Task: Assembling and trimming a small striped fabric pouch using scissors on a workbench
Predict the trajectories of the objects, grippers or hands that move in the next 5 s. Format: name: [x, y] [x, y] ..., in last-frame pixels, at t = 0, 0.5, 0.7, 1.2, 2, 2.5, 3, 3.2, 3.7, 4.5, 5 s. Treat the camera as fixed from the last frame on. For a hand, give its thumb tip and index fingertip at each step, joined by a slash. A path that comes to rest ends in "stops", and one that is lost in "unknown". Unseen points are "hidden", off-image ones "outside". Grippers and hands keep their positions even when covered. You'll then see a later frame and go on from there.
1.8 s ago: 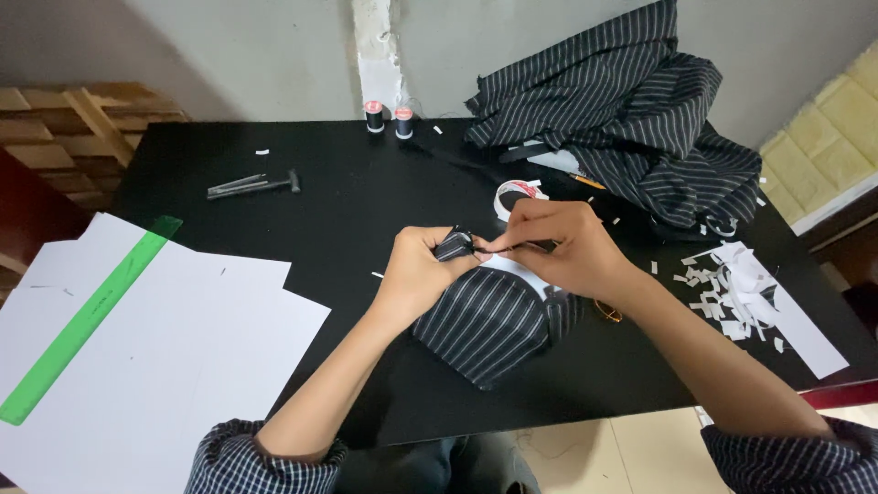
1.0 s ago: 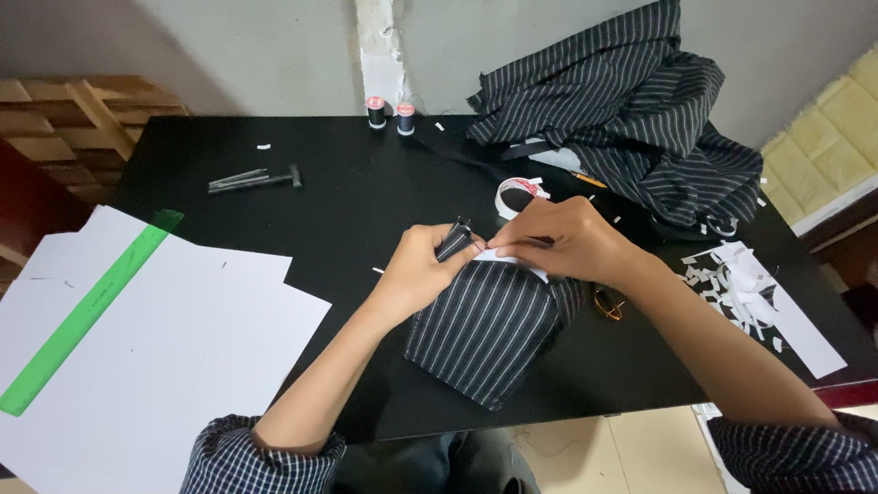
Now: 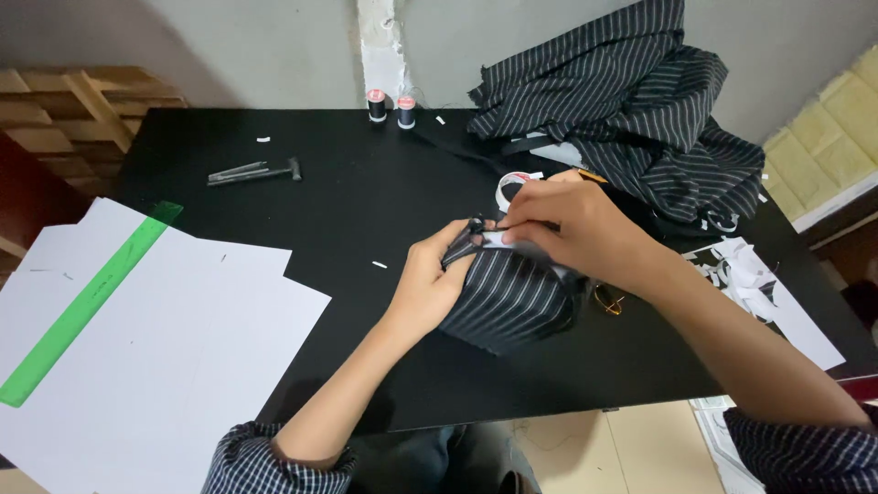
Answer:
striped fabric pouch: [505, 291] [518, 302] [518, 308] [510, 316] [512, 298] [516, 299] [510, 288] [505, 304] [495, 276] stops
left hand: [475, 240]/[493, 225] [471, 243]/[493, 235] [474, 247]/[496, 233] [470, 233]/[488, 243] [469, 248]/[466, 188] [476, 250]/[479, 192] [468, 240]/[476, 198] [467, 239]/[476, 201] [484, 224]/[480, 225] [481, 226]/[479, 227] [485, 264]/[457, 190]
right hand: [507, 231]/[510, 233] [501, 230]/[508, 233] [507, 237]/[514, 238] [496, 239]/[515, 240] [509, 229]/[508, 233] [489, 243]/[501, 231] [496, 226]/[506, 228] [494, 237]/[502, 226] [510, 234]/[505, 230] [501, 230]/[512, 226] [488, 220]/[489, 212]

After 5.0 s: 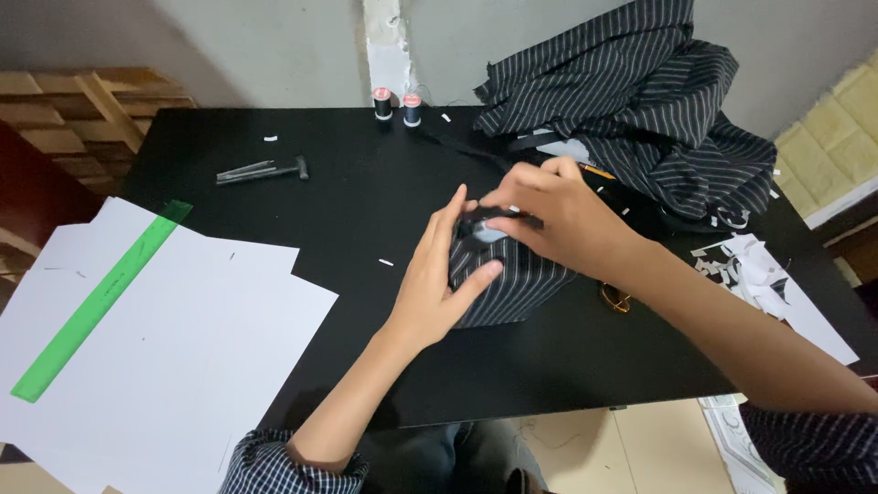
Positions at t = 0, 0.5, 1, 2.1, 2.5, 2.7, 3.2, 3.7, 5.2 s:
striped fabric pouch: [508, 279] [503, 279] [504, 286] [527, 280] [531, 269] [543, 266] [529, 301] [526, 297] [528, 248]
left hand: [494, 262]/[465, 188] [487, 250]/[491, 215] [509, 301]/[495, 281] [533, 275]/[520, 283] [532, 276]/[536, 240] [538, 277]/[540, 225] [545, 284]/[546, 247] [504, 289]/[517, 262] [519, 258]/[506, 235]
right hand: [496, 219]/[498, 210] [510, 261]/[517, 229] [524, 301]/[524, 254] [552, 281]/[556, 286] [539, 290]/[549, 258] [541, 302]/[550, 285] [547, 317]/[566, 310] [538, 315]/[555, 312] [532, 237]/[543, 211]

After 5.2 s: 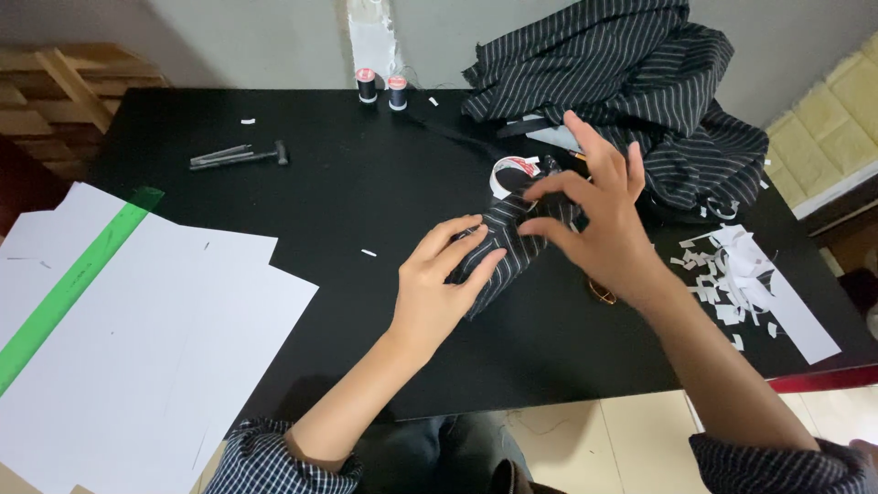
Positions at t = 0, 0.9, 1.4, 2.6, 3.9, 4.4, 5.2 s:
striped fabric pouch: [510, 240] [518, 233] [519, 237] [510, 263] [521, 275] [533, 263] [534, 254]
left hand: [501, 251]/[488, 227] [507, 249]/[494, 218] [509, 252]/[499, 220] [496, 249]/[508, 228] [509, 255]/[503, 204] [518, 270]/[514, 224] [467, 250]/[482, 214]
right hand: [516, 229]/[527, 201] [532, 213]/[537, 212] [516, 223]/[524, 221] [523, 263]/[523, 254] [519, 241]/[537, 235] [524, 257]/[539, 262] [644, 194]/[606, 183]

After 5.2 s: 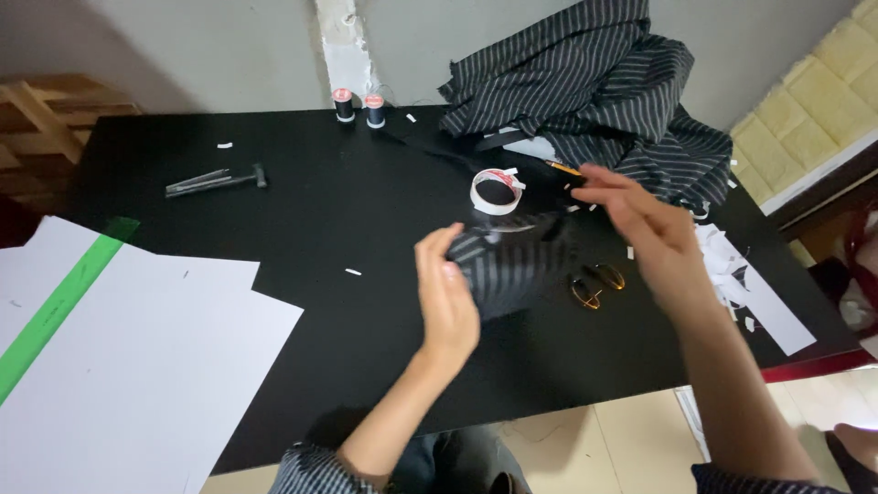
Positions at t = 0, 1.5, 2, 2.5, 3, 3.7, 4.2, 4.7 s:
striped fabric pouch: [510, 266] [449, 255] [444, 251] [450, 248] [445, 251] [447, 250] [444, 237] [445, 243]
left hand: [445, 266]/[458, 229] [380, 221]/[405, 189] [381, 222]/[407, 191] [382, 222]/[407, 192] [377, 224]/[406, 192] [376, 218]/[405, 191] [383, 195]/[404, 179] [385, 202]/[407, 188]
right hand: [609, 203]/[574, 194] [495, 261]/[502, 208] [499, 251]/[492, 229] [522, 257]/[491, 208] [509, 239]/[504, 195] [521, 227]/[504, 187] [517, 203]/[492, 171] [521, 209]/[488, 189]

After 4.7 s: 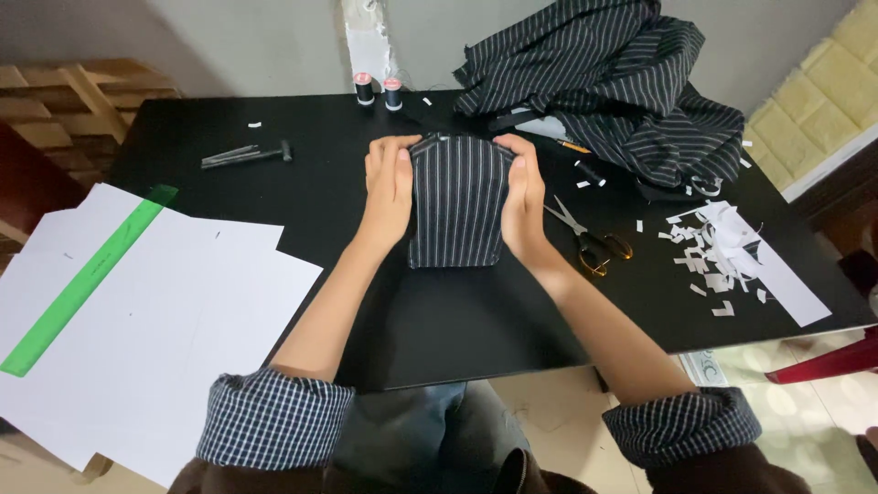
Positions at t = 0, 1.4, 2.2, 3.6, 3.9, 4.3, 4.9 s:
long black zipper: [472, 125] [472, 125] [569, 12] [427, 179] [421, 186] [430, 184] [445, 173]
left hand: [400, 151]/[421, 142] [350, 283]/[331, 250] [360, 265]/[344, 239] [247, 226]/[245, 274] [249, 233]/[255, 275] [260, 245]/[267, 278] [250, 242]/[260, 272]
right hand: [527, 158]/[497, 143] [625, 164]/[608, 159] outside [635, 113]/[625, 72] [616, 117]/[605, 69] [640, 100]/[641, 56] [679, 82]/[688, 45]

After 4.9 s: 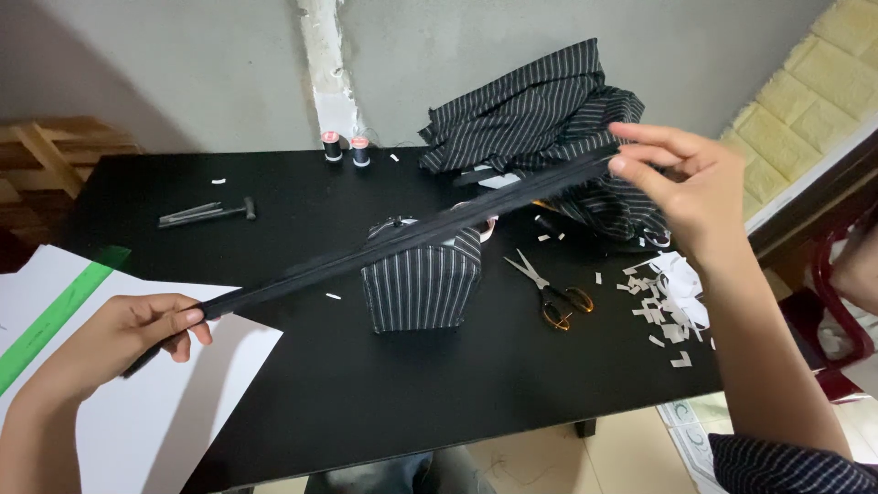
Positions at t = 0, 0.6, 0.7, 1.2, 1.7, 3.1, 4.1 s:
long black zipper: [405, 237] [468, 224] [433, 260] [336, 369] [386, 373] [411, 317] [423, 337]
left hand: [200, 311]/[210, 343] [218, 279]/[200, 282] [206, 279]/[194, 283] [294, 304]/[306, 299] [384, 355]/[393, 291] [400, 315]/[417, 323] [409, 281]/[416, 301]
right hand: [615, 160]/[620, 128] [762, 163]/[759, 160] [779, 184]/[772, 181] [544, 271]/[528, 269] [441, 315]/[411, 289] [421, 328]/[415, 315] [424, 303]/[423, 323]

